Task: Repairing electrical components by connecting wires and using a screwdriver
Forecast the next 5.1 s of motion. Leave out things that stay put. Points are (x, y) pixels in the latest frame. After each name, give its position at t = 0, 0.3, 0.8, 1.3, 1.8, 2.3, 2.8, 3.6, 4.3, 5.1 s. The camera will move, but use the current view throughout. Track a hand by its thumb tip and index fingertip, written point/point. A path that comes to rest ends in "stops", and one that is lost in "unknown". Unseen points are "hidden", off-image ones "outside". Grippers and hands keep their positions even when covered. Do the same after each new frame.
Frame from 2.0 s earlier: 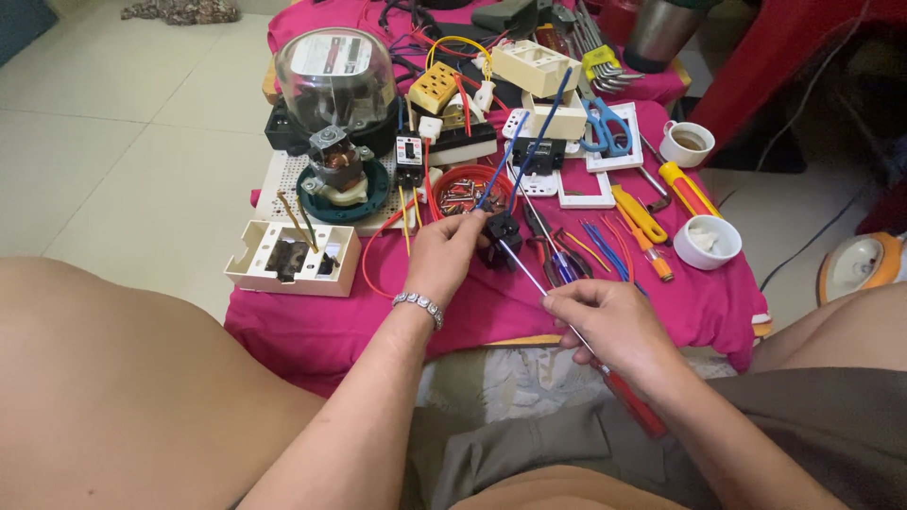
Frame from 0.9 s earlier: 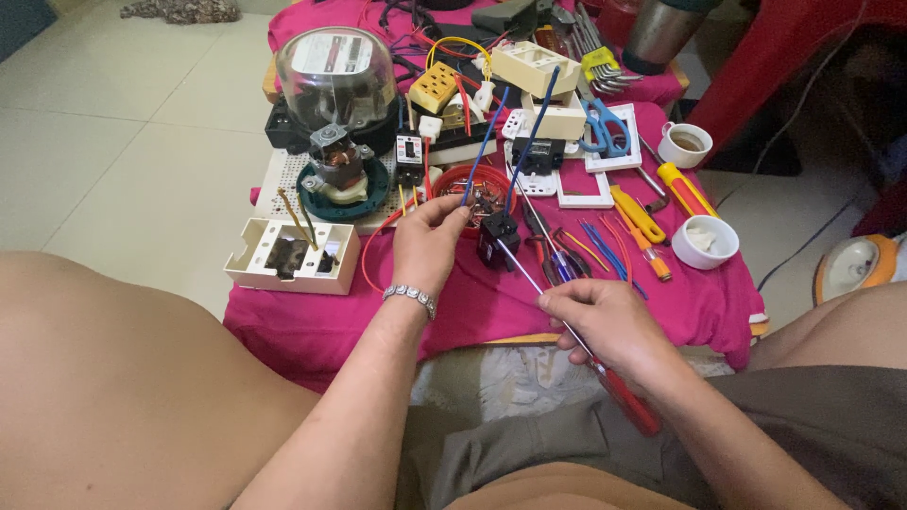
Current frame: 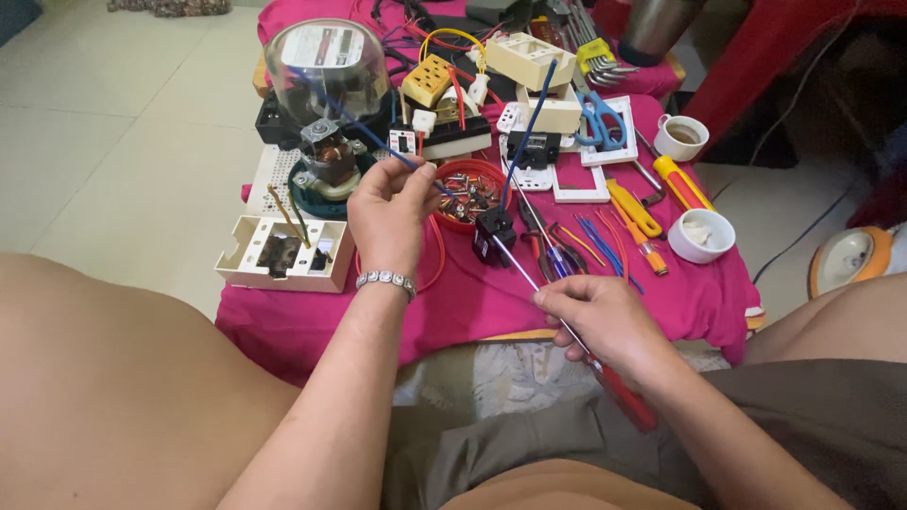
stiff blue wire: (385, 146) (377, 134) (411, 126) (432, 121) (501, 114) (501, 110) (474, 104) stops
red-handled screwdriver: (577, 337) (577, 336) (577, 336) (577, 334) (579, 338) (577, 338) (571, 337) (577, 322) (586, 329) (578, 317)
left hand: (427, 169)/(420, 160) (438, 171)/(431, 162) (460, 179)/(450, 168) (473, 183)/(466, 170) (502, 188)/(496, 175) (496, 204)/(493, 192) (483, 205)/(483, 194) (476, 204)/(469, 199) stops
right hand: (545, 296)/(542, 300) (544, 296)/(542, 298) (544, 295)/(540, 298) (545, 296)/(542, 297) (544, 296)/(540, 299) (545, 293)/(540, 298) (542, 315)/(539, 295) (569, 333)/(557, 299) (576, 347)/(567, 313) (590, 322)/(568, 302)

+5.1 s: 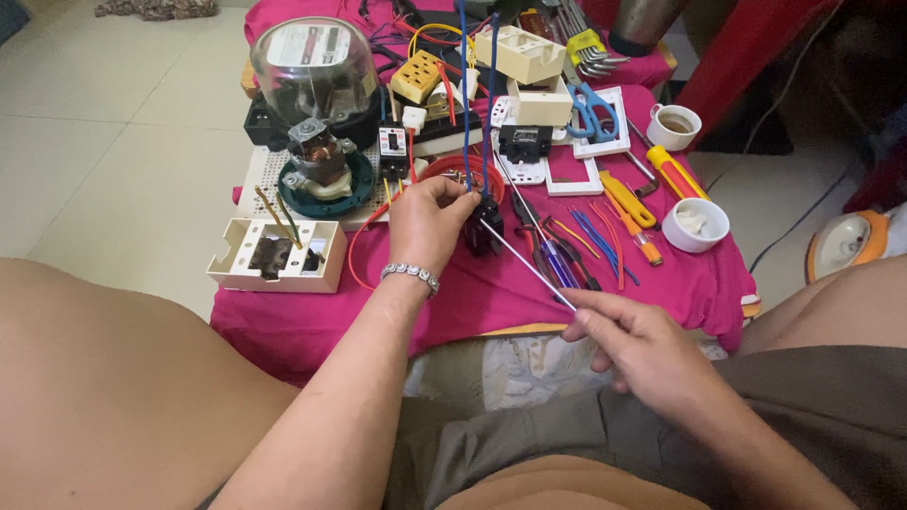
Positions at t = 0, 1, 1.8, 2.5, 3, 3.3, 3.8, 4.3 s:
stiff blue wire: (465, 96) (461, 96) (466, 98) (473, 99) (484, 101) stops
right hand: (588, 317)/(566, 297) (584, 321)/(576, 310) (592, 309)/(573, 320) (589, 320)/(571, 328) (591, 316)/(566, 326) (573, 334)/(562, 318) (598, 320)/(565, 314) (581, 333)/(567, 312)

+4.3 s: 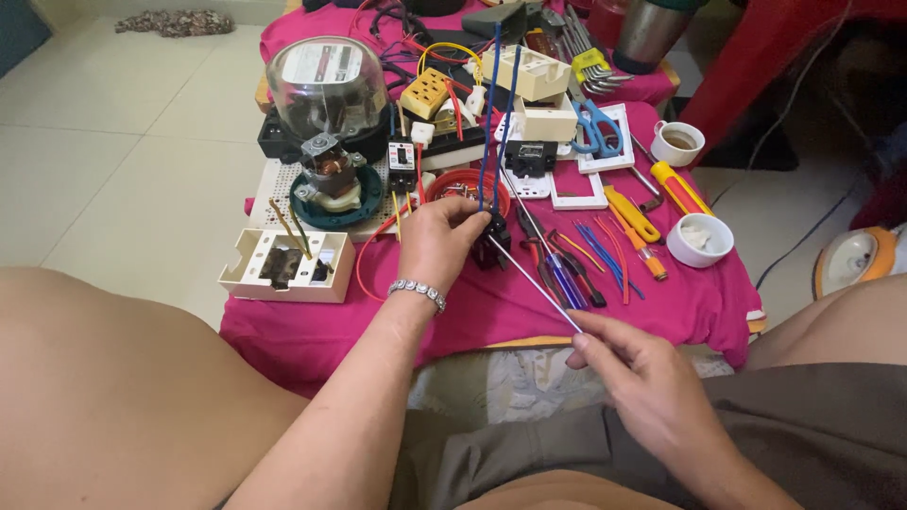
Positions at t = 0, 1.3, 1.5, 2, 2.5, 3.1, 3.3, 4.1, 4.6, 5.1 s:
black circuit breaker with blue lead: (492, 242) (492, 244) (493, 241) (493, 244) (472, 231) (482, 250) stops
stiff blue wire: (489, 118) (500, 128) (500, 126) (498, 132) (398, 121) (444, 122) (456, 137) (460, 125) (463, 126) (463, 135)
left hand: (481, 219)/(476, 209) (483, 224)/(479, 217) (483, 223)/(479, 218) (482, 226)/(477, 218) (444, 205)/(446, 209) (465, 221)/(471, 217) (477, 224)/(472, 223) stops
right hand: (583, 344)/(570, 323) (592, 335)/(557, 322) (593, 331)/(556, 320) (599, 335)/(554, 321) (608, 334)/(567, 329) (582, 340)/(551, 339) (578, 342)/(550, 343) (577, 338)/(550, 338) (581, 341)/(578, 336) (602, 325)/(551, 331)

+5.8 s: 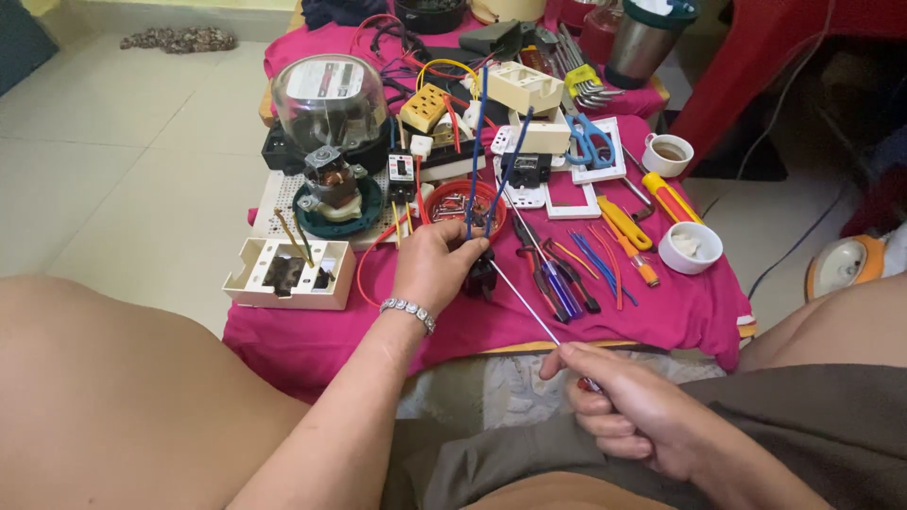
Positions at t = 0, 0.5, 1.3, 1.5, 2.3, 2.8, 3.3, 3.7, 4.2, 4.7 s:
black circuit breaker with blue lead: (480, 275) (470, 265) (472, 257) (470, 262) (524, 250) (522, 255) (471, 250) (485, 249) (485, 249) (477, 248)
stiff blue wire: (476, 152) (427, 151) (366, 158) (382, 146) (566, 178) (535, 147) (438, 151) (471, 143) (473, 131) (453, 144)
red-handled screwdriver: (558, 344) (562, 340) (553, 250) (574, 236) stops
left hand: (479, 245)/(476, 242) (466, 230)/(465, 228) (449, 220)/(444, 216) (449, 225)/(440, 221) (456, 219)/(467, 225) (527, 274)/(500, 242) (489, 251)/(457, 239) (505, 276)/(474, 246) (509, 279)/(472, 241) (498, 267)/(461, 230)
right hand: (570, 347)/(547, 376) (582, 330)/(560, 381) (533, 254)/(533, 241) (488, 290)/(493, 259) (530, 218)/(526, 234) (515, 243)/(526, 250) (573, 266)/(581, 257) (550, 275)/(560, 263) (546, 277)/(553, 262) (553, 292)/(566, 278)

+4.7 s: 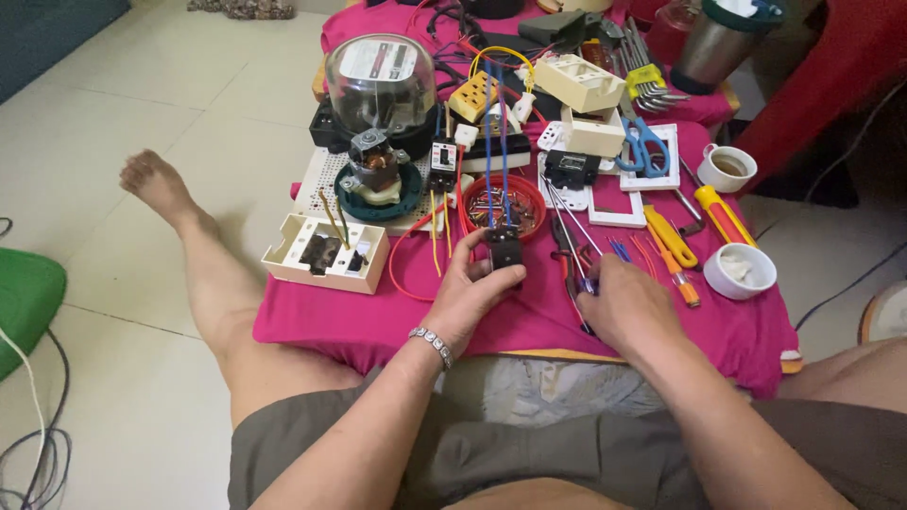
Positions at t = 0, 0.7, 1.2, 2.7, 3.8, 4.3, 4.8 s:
black circuit breaker with blue lead: (505, 251) (515, 248) (509, 242) (522, 245) stops
stiff blue wire: (488, 144) (459, 155) (430, 164) (514, 123) (495, 146) (497, 125) (499, 126)
blue-handled screwdriver: (577, 262) (611, 270) (597, 308) (608, 361) (708, 313) (656, 210) (644, 212)
left hand: (524, 273)/(490, 231) (520, 257)/(499, 232) (517, 243)/(486, 222) (523, 259)/(515, 228) (515, 252)/(506, 226) stops
right hand: (581, 301)/(595, 287) (605, 297)/(607, 278) (605, 316)/(598, 305) (628, 358)/(590, 345) (716, 330)/(694, 297) (648, 230)/(659, 206) (599, 259)/(605, 257)

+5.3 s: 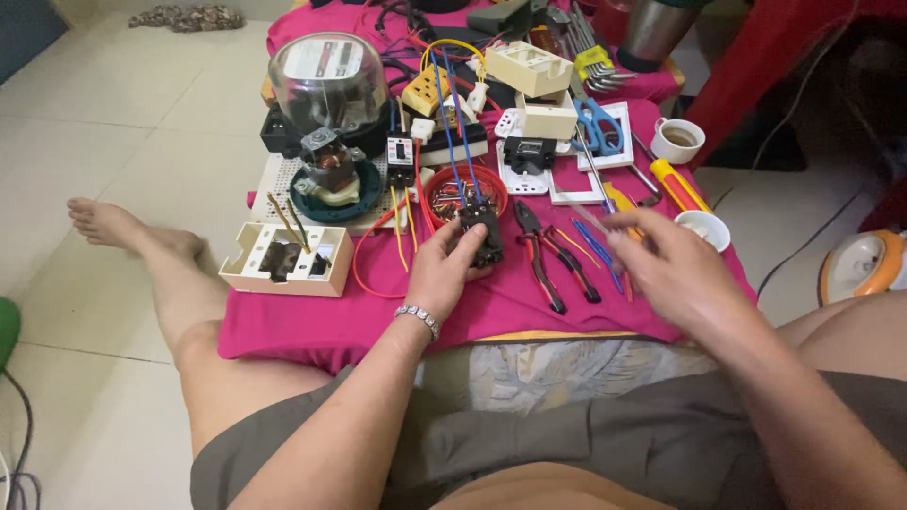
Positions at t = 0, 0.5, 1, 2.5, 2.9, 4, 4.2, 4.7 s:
stiff blue wire: (446, 127) (452, 139) (469, 108) (481, 104) (489, 104) (496, 108) stops
red-handled screwdriver: (624, 249) (602, 337) (589, 340) (595, 338) (587, 337) (575, 353) stops
left hand: (479, 229)/(471, 217) (480, 232)/(483, 230) (489, 243)/(477, 216) (498, 244)/(476, 211) stops
right hand: (616, 246)/(608, 230) (613, 357)/(597, 334) (598, 334)/(573, 333) (575, 354)/(567, 320) (569, 347)/(566, 333) (549, 325)/(541, 343) (548, 333)/(544, 342) (543, 324)/(538, 319)

